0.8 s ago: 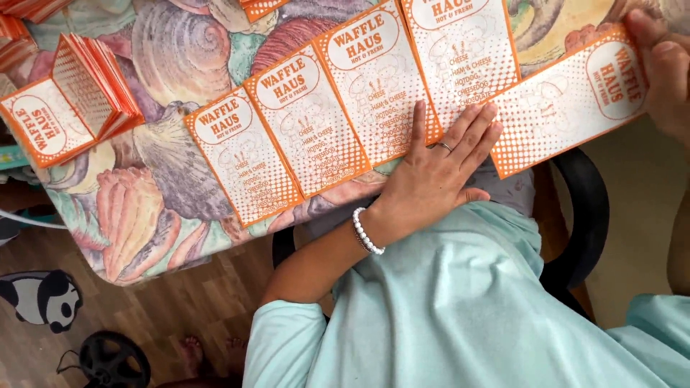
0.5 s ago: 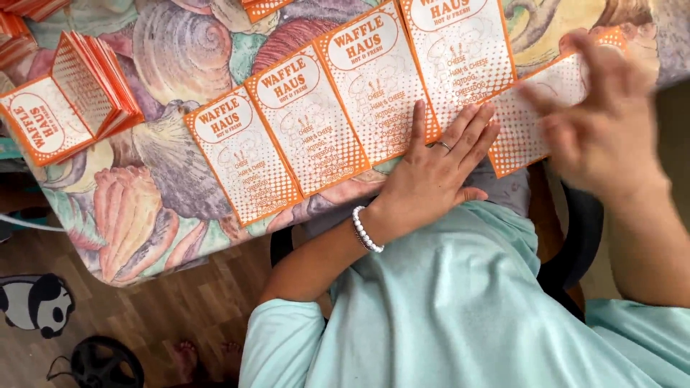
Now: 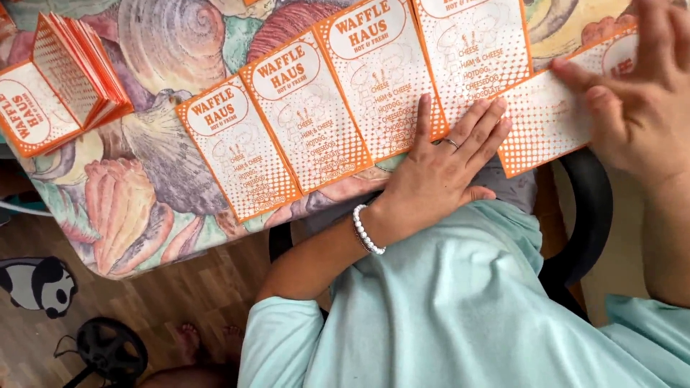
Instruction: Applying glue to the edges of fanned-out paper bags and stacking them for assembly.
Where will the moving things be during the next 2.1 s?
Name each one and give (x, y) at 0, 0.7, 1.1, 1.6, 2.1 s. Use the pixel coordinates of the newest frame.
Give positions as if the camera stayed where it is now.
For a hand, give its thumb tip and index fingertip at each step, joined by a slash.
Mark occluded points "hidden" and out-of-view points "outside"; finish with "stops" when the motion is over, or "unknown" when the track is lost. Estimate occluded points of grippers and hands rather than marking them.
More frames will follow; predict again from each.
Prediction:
orange and white Waffle Haus paper bag: (574, 106) (574, 106) (574, 106) (584, 120) (647, 181)
left hand: (494, 196)/(510, 118) (493, 197)/(511, 118) (496, 196)/(511, 118) (508, 210)/(531, 140) (553, 201)/(551, 169)
right hand: (597, 78)/(561, 54) (566, 104)/(532, 78) (658, 62)/(617, 35) (636, 115)/outside (658, 159)/outside

